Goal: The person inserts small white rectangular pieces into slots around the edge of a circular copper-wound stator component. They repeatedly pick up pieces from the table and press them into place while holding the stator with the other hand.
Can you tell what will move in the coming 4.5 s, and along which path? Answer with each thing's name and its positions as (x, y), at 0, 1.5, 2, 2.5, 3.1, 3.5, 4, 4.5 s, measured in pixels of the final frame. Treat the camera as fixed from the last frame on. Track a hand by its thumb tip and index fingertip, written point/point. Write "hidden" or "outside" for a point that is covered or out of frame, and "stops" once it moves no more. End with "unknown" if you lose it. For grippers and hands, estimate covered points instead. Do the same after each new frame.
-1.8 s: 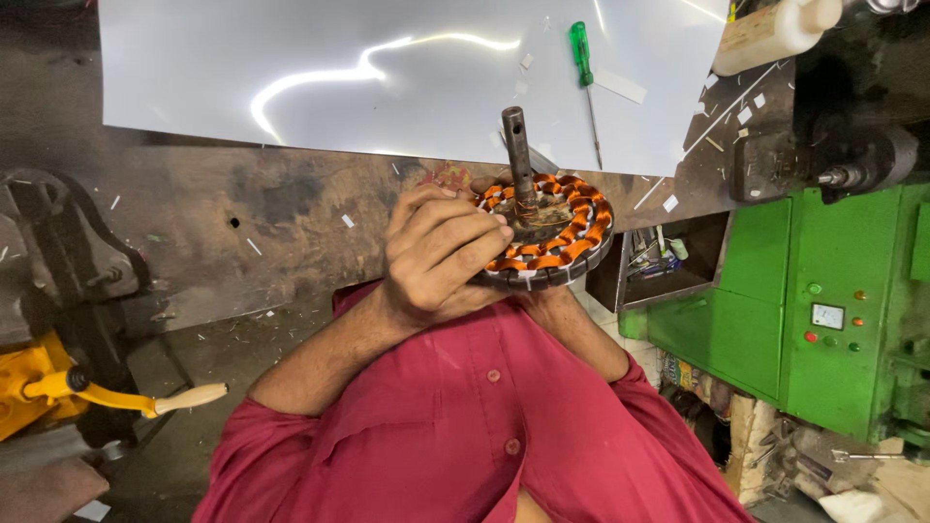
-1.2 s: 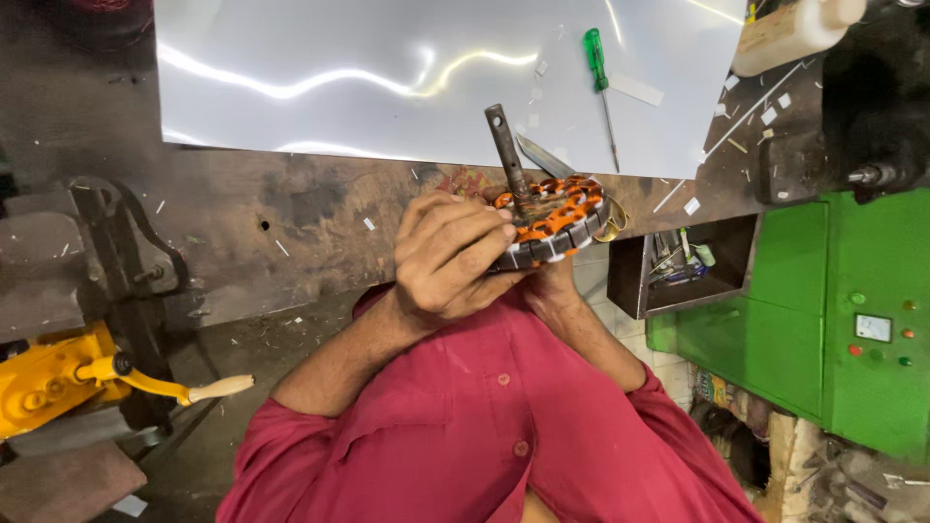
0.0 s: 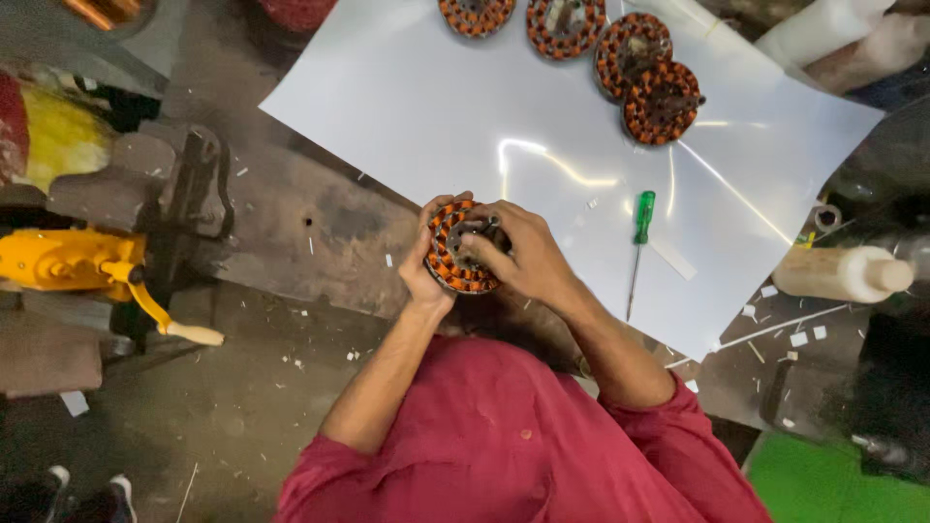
copper-wound stator with dark shaft: (465, 245) hidden hidden (438, 45) (438, 45) (438, 45) hidden hidden
copper-wound stator with silver shaft: (660, 103) (660, 103) (660, 103) (660, 103) (652, 109) (532, 261) (467, 275) (471, 261)
right hand: (475, 241)/(479, 217) (523, 296)/(542, 276) (496, 309)/(505, 288) (582, 174)/(597, 156) (689, 80)/(688, 90) (568, 204)/(553, 223) (493, 236)/(481, 256) (569, 259)/(572, 249)

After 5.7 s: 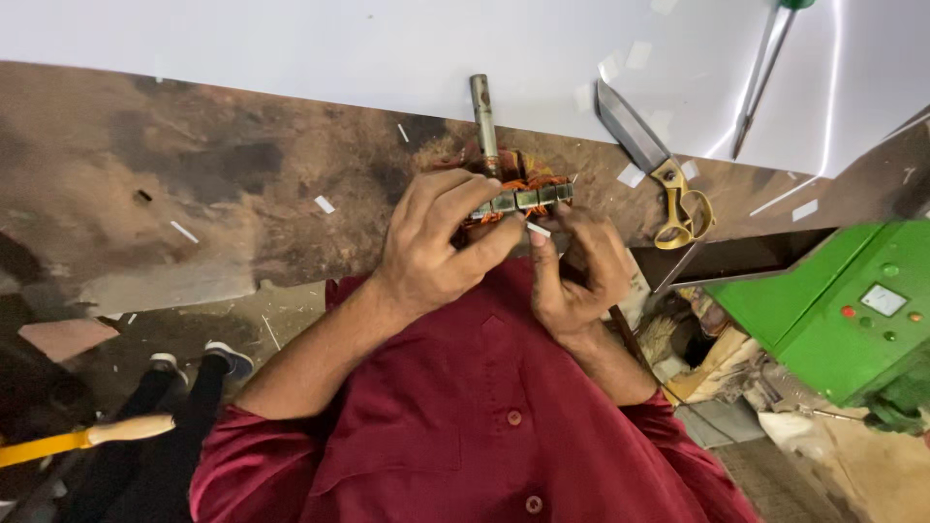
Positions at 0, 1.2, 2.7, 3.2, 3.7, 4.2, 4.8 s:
copper-wound stator with silver shaft: (511, 200) (520, 199) (524, 178) (510, 192) (403, 296) stops
small white insulation piece: (538, 230) (562, 223) hidden hidden hidden hidden hidden
small white insulation piece: hidden hidden hidden hidden (498, 412) (608, 449) (646, 468)
left hand: (511, 232)/(515, 223) (526, 218)/(546, 225) (551, 224)/(546, 173) (521, 224)/(498, 184) (487, 401)/(493, 380) (602, 501)/(600, 503) (637, 500)/(634, 515)
right hand: (540, 229)/(566, 207) (568, 233)/(578, 231) (658, 56)/(666, 37) (661, 100)/(660, 90) (522, 425)/(521, 418) (607, 406)/(607, 396) (654, 443)/(645, 426)

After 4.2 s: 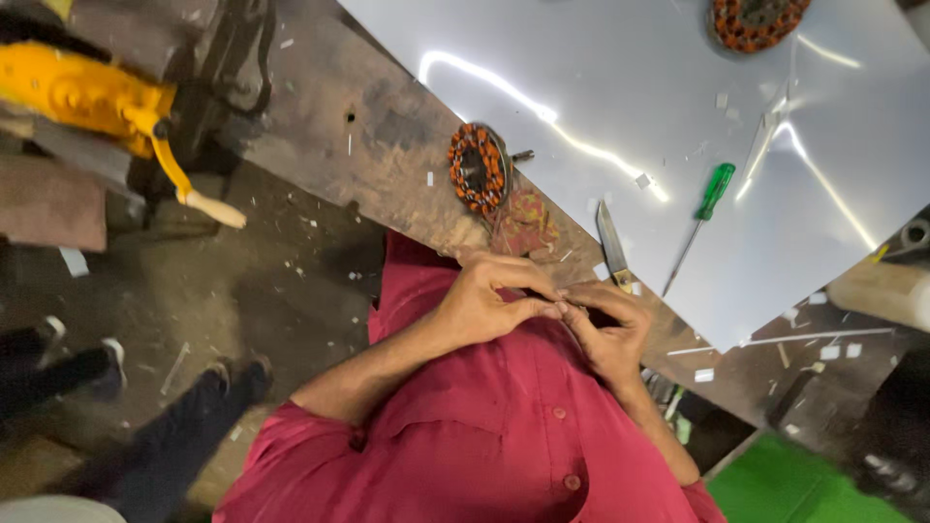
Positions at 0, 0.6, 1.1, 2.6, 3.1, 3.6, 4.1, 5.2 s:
copper-wound stator with silver shaft: (480, 169) (480, 169) (480, 169) (517, 193) (521, 197) (519, 181) stops
small white insulation piece: (561, 304) (578, 328) (562, 310) (531, 218) (538, 223) (540, 217) (541, 210) (541, 200)
left hand: (553, 307)/(555, 295) (569, 334)/(567, 330) (544, 325)/(551, 319) (511, 200)/(520, 193) (523, 205)/(528, 196) (523, 188)/(527, 180) (519, 191)/(533, 194) (524, 188)/(530, 189)
right hand: (562, 306)/(566, 295) (584, 334)/(582, 322) (564, 313)/(570, 306) (531, 220)/(544, 213) (540, 223)/(545, 211) (575, 208)/(568, 196) (542, 207)/(552, 216) (534, 202)/(547, 202)

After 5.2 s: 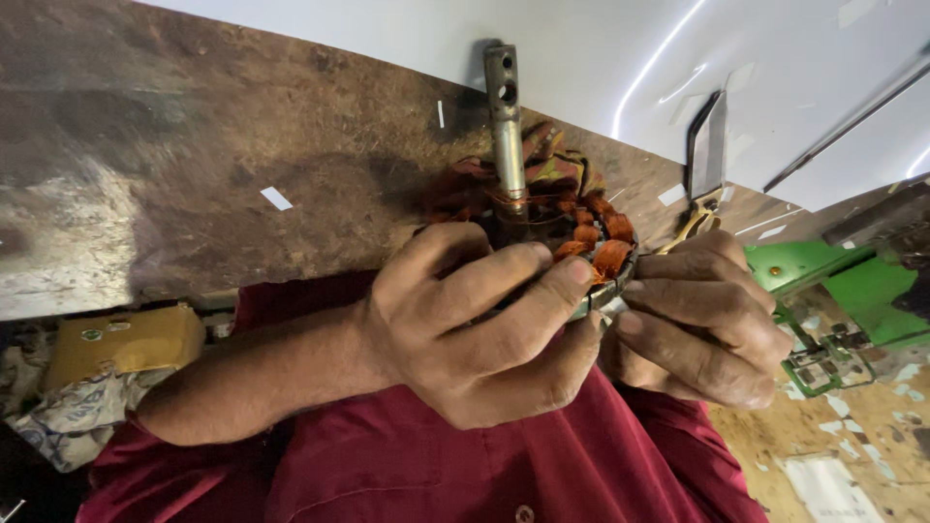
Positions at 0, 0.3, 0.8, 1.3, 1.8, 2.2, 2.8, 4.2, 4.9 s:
copper-wound stator with silver shaft: (535, 259) (538, 258) (532, 259) (519, 261) (522, 262) (524, 262) (553, 281) (538, 328) (538, 328)
left hand: (575, 325)/(588, 317) (564, 325)/(580, 325) (561, 324)/(580, 349) (568, 324)/(600, 329) (547, 309)/(609, 307) (559, 310)/(611, 294) (567, 357)/(613, 320) outside outside
right hand: (597, 327)/(631, 320) (590, 342)/(625, 323) (601, 331)/(633, 304) (589, 334)/(624, 307) (574, 325)/(626, 303) (589, 303)/(622, 301) outside (774, 315)/(795, 296) (617, 456)/(625, 452)

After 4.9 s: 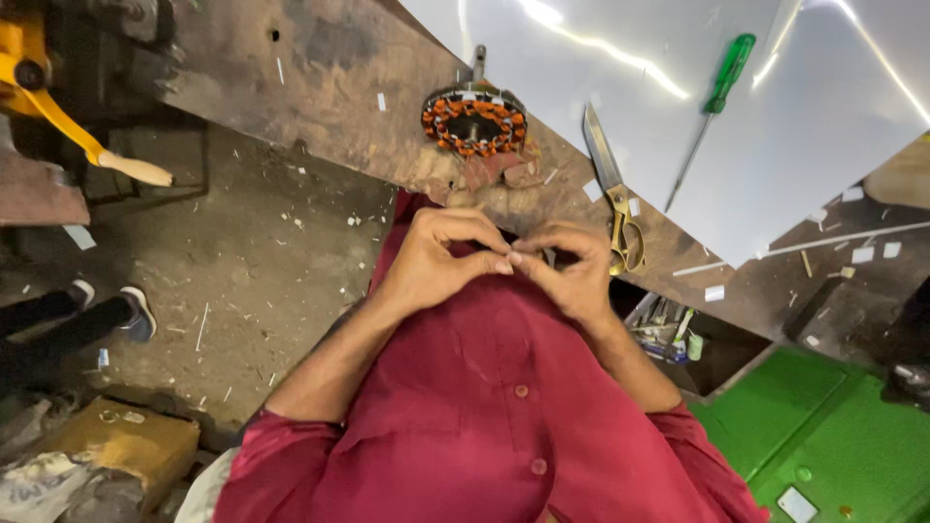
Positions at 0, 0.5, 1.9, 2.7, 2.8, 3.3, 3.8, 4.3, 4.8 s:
copper-wound stator with silver shaft: (474, 121) (474, 121) (474, 121) (512, 128) (512, 126) (518, 135) (516, 123) (520, 121) (525, 128)
small white insulation piece: (510, 254) (493, 238) (482, 178) (533, 137) (535, 136) (545, 146) (544, 143) (595, 131) (554, 128)
left hand: (506, 261)/(505, 249) (488, 240)/(480, 231) (469, 180)/(469, 167) (511, 136)/(509, 89) (514, 133)/(510, 88) (522, 133)/(519, 123) (518, 118)/(520, 105) (533, 113)/(532, 108) (532, 119)/(537, 120)
right hand: (517, 256)/(521, 247) (504, 246)/(507, 234) (487, 188)/(491, 173) (535, 136)/(542, 120) (535, 138)/(543, 124) (541, 144)/(549, 136) (542, 152)/(547, 140) (604, 119)/(608, 112) (560, 126)/(565, 131)

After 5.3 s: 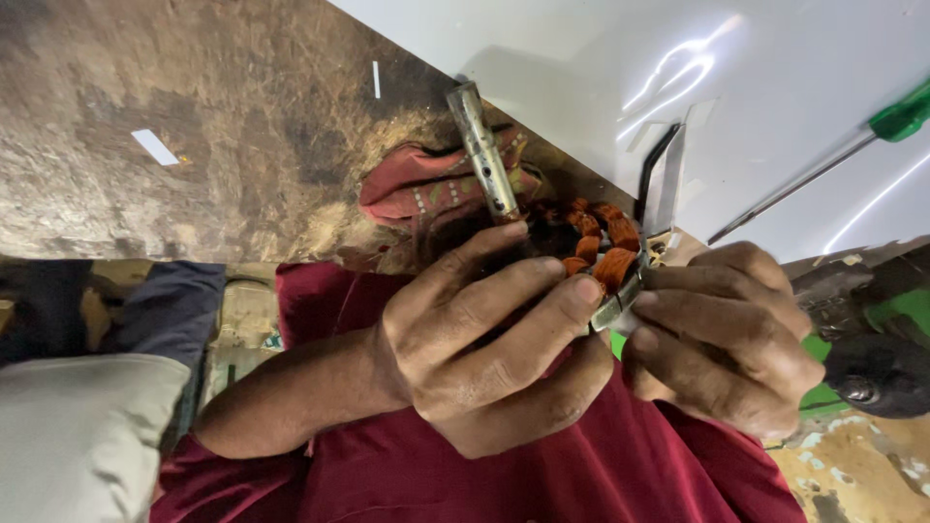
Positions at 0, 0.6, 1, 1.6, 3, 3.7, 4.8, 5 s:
copper-wound stator with silver shaft: (549, 273) (541, 271) (532, 264) (564, 310) (576, 386) stops
left hand: (597, 340)/(608, 338) (581, 326)/(558, 356) (574, 333)/(548, 342) (569, 342)/(583, 381) outside outside outside outside
right hand: (605, 354)/(640, 336) (617, 333)/(642, 308) (612, 329)/(642, 286) (811, 170)/(814, 164) outside/(566, 517) outside outside outside

